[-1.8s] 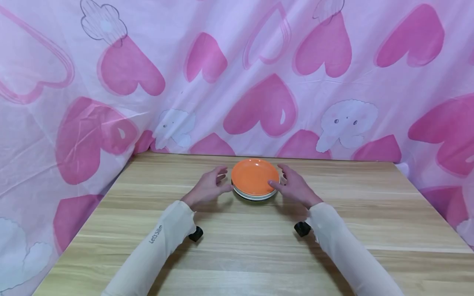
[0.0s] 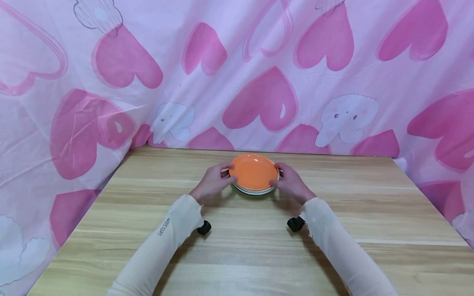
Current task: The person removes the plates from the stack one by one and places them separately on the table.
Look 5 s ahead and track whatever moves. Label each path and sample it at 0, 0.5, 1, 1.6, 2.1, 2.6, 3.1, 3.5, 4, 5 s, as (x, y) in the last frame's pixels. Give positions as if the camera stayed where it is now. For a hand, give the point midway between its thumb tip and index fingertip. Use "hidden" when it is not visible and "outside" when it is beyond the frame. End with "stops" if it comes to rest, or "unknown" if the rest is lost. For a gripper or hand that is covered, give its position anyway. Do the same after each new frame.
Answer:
orange plate: (253, 172) (252, 172) (246, 171) (241, 168) (233, 167) (225, 165) (211, 166) (208, 169) (208, 174) (206, 175)
left hand: (236, 173) (236, 173) (229, 171) (223, 169) (214, 167) (205, 167) (190, 170) (185, 172) (187, 176) (187, 178)

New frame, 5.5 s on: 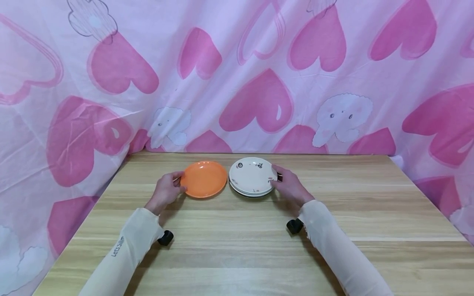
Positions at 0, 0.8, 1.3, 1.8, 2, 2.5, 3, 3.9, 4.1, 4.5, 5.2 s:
left hand: (184, 181) (185, 174) (199, 172) (211, 170) (216, 172) (225, 175) (231, 177) (235, 179) (235, 180) (236, 184) (236, 186)

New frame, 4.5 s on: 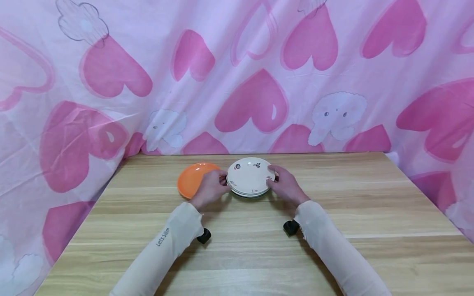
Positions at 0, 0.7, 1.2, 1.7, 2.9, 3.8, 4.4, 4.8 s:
cream patterned plate: (251, 175) (252, 175) (255, 175) (256, 174) (265, 172) (276, 171) (287, 171) (292, 171)
right hand: (270, 174) (270, 174) (274, 173) (276, 173) (286, 171) (298, 170) (309, 171) (314, 171)

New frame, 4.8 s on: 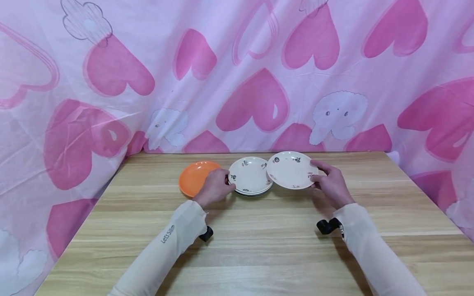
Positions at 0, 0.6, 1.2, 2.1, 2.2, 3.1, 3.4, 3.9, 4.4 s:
cream patterned plate: (293, 170) (296, 170) (299, 171) (301, 176) stops
right hand: (314, 170) (317, 171) (321, 172) (323, 176) (322, 177) (319, 182) (319, 184) (320, 179) (311, 170)

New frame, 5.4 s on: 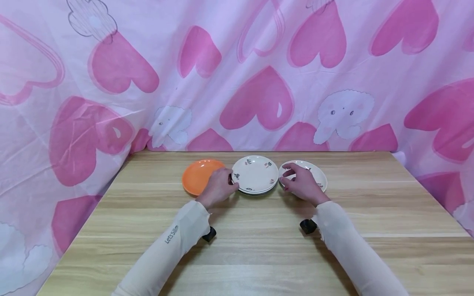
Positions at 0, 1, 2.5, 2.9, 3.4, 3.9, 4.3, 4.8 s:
cream patterned plate: (256, 173) (256, 173) (259, 173) (260, 173) (262, 171) (265, 173) (268, 174) (273, 178)
right hand: (283, 174) (274, 176) (280, 174) (281, 173) (284, 173) (287, 173) (289, 174) (295, 177)

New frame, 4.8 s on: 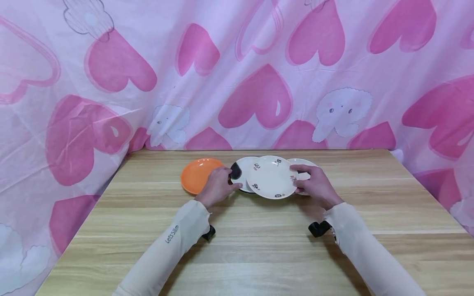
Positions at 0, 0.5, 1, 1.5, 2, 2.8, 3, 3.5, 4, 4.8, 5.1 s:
cream patterned plate: (272, 177) (277, 183) (279, 186) (279, 189) (281, 192) (288, 198) (289, 201) (292, 206) (297, 210) (302, 217) (302, 220)
right hand: (293, 176) (297, 180) (300, 183) (300, 185) (301, 187) (309, 193) (310, 194) (311, 199) (316, 202) (321, 208) (320, 210)

